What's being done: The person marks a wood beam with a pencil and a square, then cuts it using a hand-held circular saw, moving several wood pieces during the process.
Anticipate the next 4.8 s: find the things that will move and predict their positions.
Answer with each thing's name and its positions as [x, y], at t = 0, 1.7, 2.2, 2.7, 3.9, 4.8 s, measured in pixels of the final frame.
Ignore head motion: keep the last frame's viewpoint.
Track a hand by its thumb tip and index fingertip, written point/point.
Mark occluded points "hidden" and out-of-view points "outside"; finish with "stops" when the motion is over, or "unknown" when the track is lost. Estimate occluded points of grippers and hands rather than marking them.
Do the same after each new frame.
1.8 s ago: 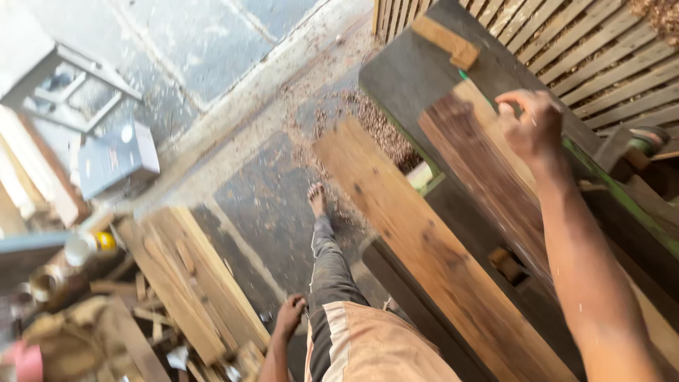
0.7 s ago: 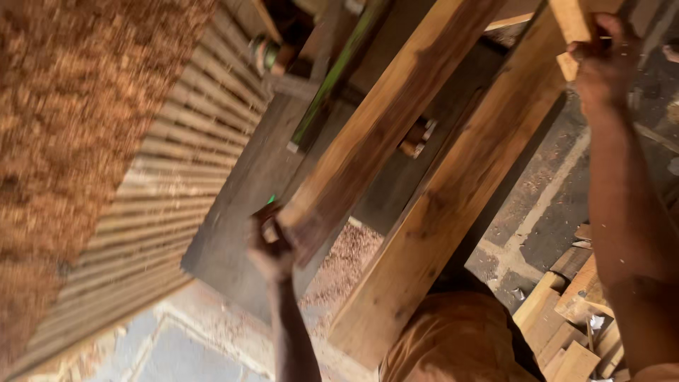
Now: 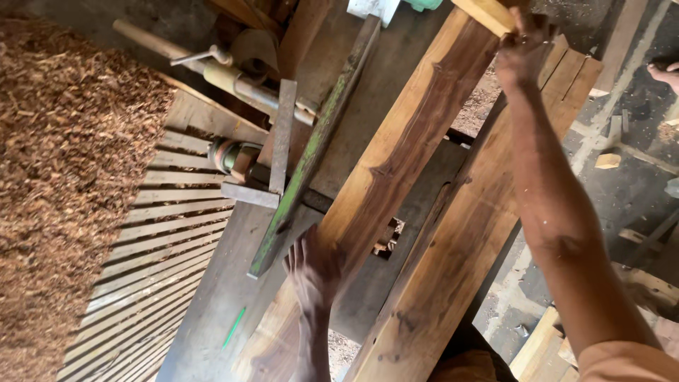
wooden marking gauge: [491, 15] [488, 3] [543, 5] [620, 9] outside outside
left hand: [335, 244]/[313, 224] [445, 49]/[421, 63] [445, 54]/[422, 70] [447, 65]/[432, 43] outside/[223, 357] [256, 375]/[244, 318]
right hand: [518, 29]/[509, 12] [492, 17]/outside unknown

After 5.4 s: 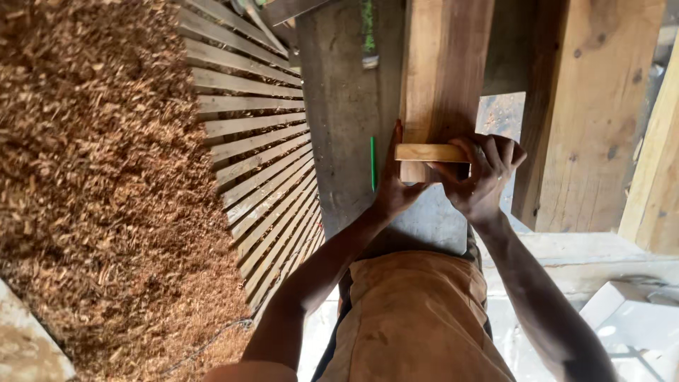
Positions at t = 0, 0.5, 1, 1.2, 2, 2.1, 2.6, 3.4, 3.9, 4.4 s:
wooden marking gauge: [435, 153] [440, 144] [441, 128] [439, 171] [451, 99] [466, 108] [367, 225] [353, 219] stops
left hand: [439, 182]/[400, 129] [434, 183]/[402, 137] [436, 176]/[408, 132] [439, 169]/[413, 127] [445, 175]/[408, 129] [427, 181]/[399, 149] [374, 222]/[366, 210] [492, 199]/[471, 194] outside outside
right hand: [428, 161]/[455, 144] [433, 151]/[462, 128] [436, 138]/[462, 115] [434, 170]/[462, 144] [449, 99]/[480, 69] [465, 131]/[479, 113] [429, 254]/[424, 236] [654, 282]/[643, 280] outside outside

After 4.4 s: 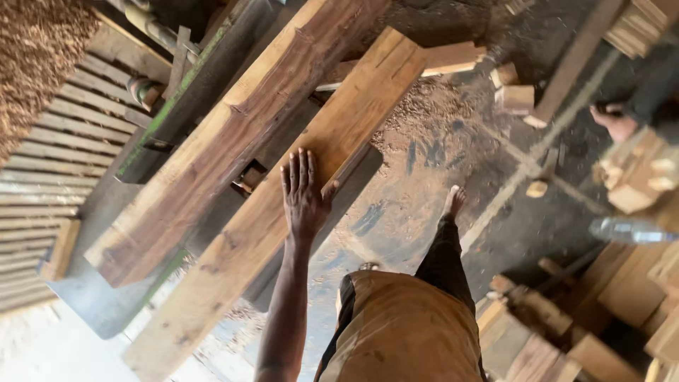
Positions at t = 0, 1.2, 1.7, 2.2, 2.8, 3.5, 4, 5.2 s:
left hand: [336, 181]/[308, 154] [310, 115]/[296, 149] [485, 77]/[486, 92] outside [486, 37]/[480, 48] [538, 24]/[535, 31] [511, 46]/[508, 53] [509, 48]/[506, 53]
right hand: [468, 326]/[460, 325] outside outside outside outside outside outside outside

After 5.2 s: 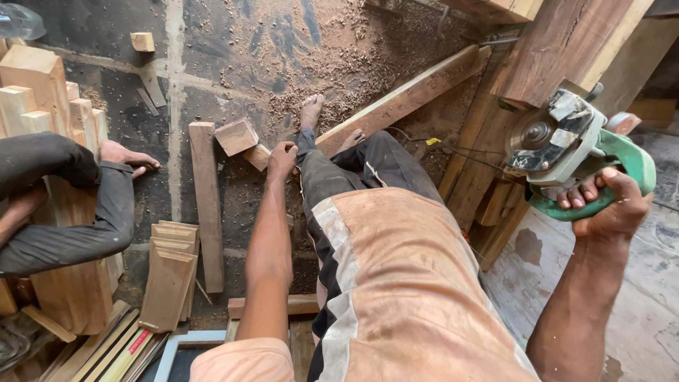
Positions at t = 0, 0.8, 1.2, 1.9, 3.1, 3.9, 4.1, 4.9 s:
green hand-held circular saw: [574, 146] [582, 133] [588, 129] [593, 121] [594, 110] [600, 104] [600, 106] [602, 100]
left hand: [296, 146]/[293, 143] [320, 135]/[318, 132] [349, 125]/[351, 117] [476, 130]/[496, 85] [475, 134]/[507, 83] [407, 128]/[421, 108] [368, 141]/[376, 128] [322, 148]/[327, 139]
right hand: [610, 176]/[606, 192] [616, 166]/[612, 180] [624, 160]/[620, 176] [632, 154]/[627, 170] [636, 144]/[632, 158] [640, 138]/[637, 155] [642, 138]/[638, 153] [646, 129]/[641, 145]

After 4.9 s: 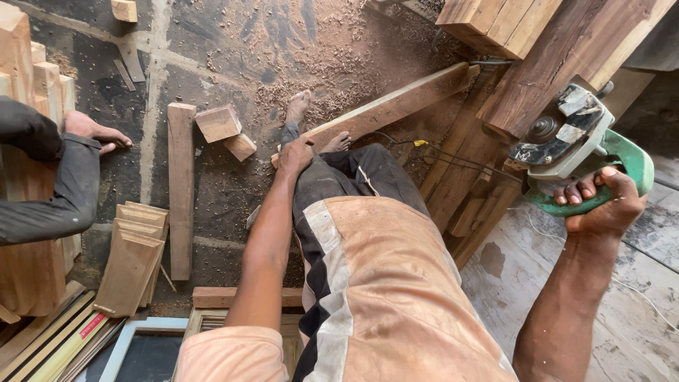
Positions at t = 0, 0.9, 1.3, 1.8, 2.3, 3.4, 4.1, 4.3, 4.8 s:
green hand-held circular saw: [574, 144] [573, 146] [547, 187] [535, 237] [550, 284] [551, 215] [555, 216] [556, 208] [554, 197]
left hand: [306, 149]/[311, 140] [301, 144]/[303, 137] [294, 151]/[297, 145] [266, 145]/[270, 140] [271, 150]/[274, 146] [284, 169]/[286, 164] [304, 188]/[306, 182] [314, 208]/[315, 203] [308, 196]/[310, 192]
right hand: [608, 174]/[602, 189] [604, 178]/[599, 190] [564, 215]/[558, 219] [558, 280]/[551, 284] [565, 336]/[558, 338] [573, 232]/[569, 232] [585, 227]/[577, 230] [587, 227]/[583, 234] [582, 229]/[575, 238]

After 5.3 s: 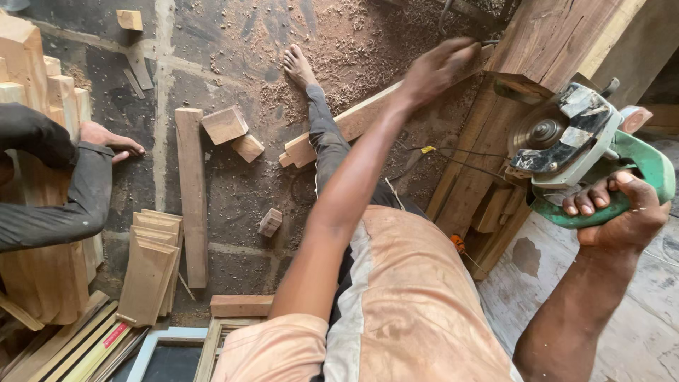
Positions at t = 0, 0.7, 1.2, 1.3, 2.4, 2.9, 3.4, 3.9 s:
green hand-held circular saw: [584, 146] [588, 139] [590, 128] [591, 128] [602, 114] [611, 107] [615, 96] [618, 88]
left hand: [463, 56]/[471, 45] [537, 56]/[519, 8] [541, 58]/[522, 12] [542, 57]/[522, 12] [546, 62]/[524, 13] [548, 62]/[524, 11] [541, 61]/[521, 12] [541, 60]/[520, 13]
right hand: [624, 181]/[618, 195] [629, 176]/[620, 189] [634, 167]/[625, 182] [636, 167]/[627, 180] [654, 153]/[643, 170] [662, 145]/[654, 166] [668, 136]/[659, 154] [673, 127]/[663, 143]

